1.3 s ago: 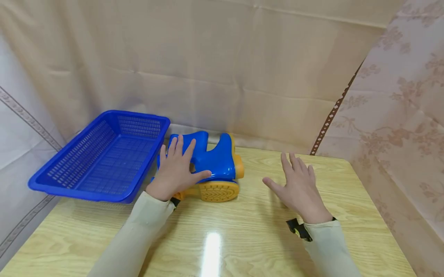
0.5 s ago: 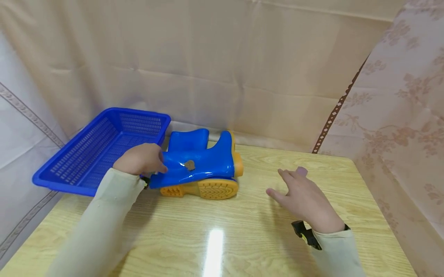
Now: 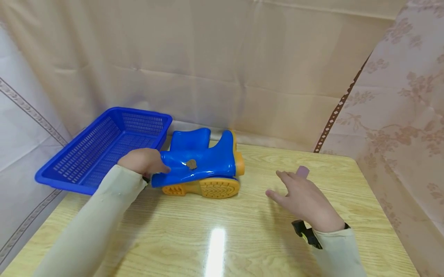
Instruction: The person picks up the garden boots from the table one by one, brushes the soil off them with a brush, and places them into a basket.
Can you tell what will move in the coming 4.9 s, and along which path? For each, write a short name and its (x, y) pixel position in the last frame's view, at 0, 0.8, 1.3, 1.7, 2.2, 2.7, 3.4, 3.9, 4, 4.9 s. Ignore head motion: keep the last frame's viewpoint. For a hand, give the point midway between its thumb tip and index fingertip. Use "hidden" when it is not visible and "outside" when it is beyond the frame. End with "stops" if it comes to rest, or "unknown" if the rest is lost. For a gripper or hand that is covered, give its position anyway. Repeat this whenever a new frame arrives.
blue rubber boot with yellow sole: (204, 164) (206, 165) (207, 163) (207, 161) (206, 159) (208, 156) (222, 140) (226, 138) (224, 139) (244, 141)
left hand: (164, 171) (159, 180) (169, 151) (174, 155) (187, 161) (192, 165) (216, 132) (226, 135) (225, 138) (232, 129)

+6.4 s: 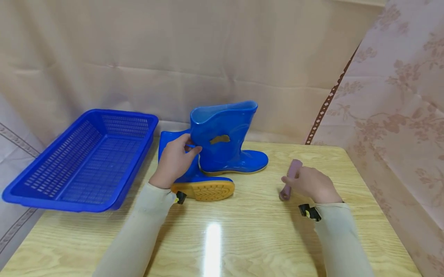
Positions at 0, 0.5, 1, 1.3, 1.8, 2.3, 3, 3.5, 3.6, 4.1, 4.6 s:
mauve cleaning brush: (290, 179) (290, 178) (291, 175) (287, 172) (291, 167) (293, 134) (252, 148) (254, 148) (253, 148) (248, 148) (246, 149)
left hand: (201, 144) (204, 142) (202, 136) (198, 135) (198, 136) (197, 137) (199, 140) (198, 140) (199, 141) (203, 143) (203, 143)
right hand: (289, 186) (288, 192) (293, 191) (293, 187) (293, 178) (296, 143) (261, 157) (261, 155) (260, 155) (254, 156) (252, 155)

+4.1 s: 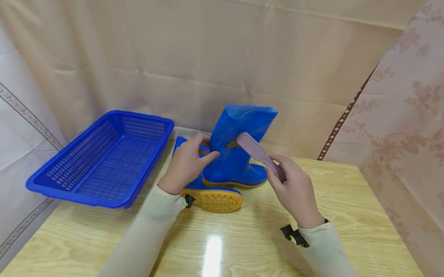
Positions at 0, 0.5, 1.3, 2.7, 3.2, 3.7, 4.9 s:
left hand: (218, 148) (218, 148) (217, 148) (228, 153) (223, 148) (221, 152) (216, 150)

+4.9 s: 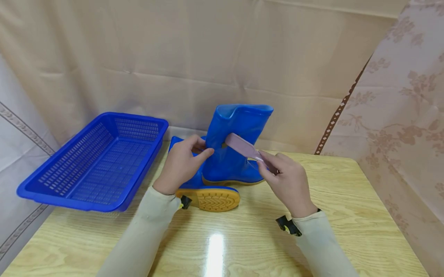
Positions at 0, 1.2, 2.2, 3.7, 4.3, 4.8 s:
left hand: (211, 149) (210, 149) (213, 152) (214, 163) (220, 155) (213, 152)

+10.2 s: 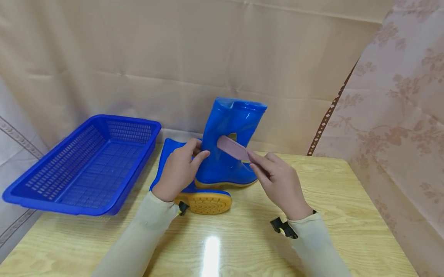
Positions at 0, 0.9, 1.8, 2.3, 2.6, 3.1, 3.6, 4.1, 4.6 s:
mauve cleaning brush: (246, 155) (251, 151) (255, 154) (251, 158) (250, 160) (250, 159) (252, 159) stops
left hand: (208, 151) (209, 152) (211, 154) (217, 143) (221, 146) (221, 145) (212, 149) (201, 155) (204, 148)
right hand: (250, 160) (256, 155) (265, 169) stops

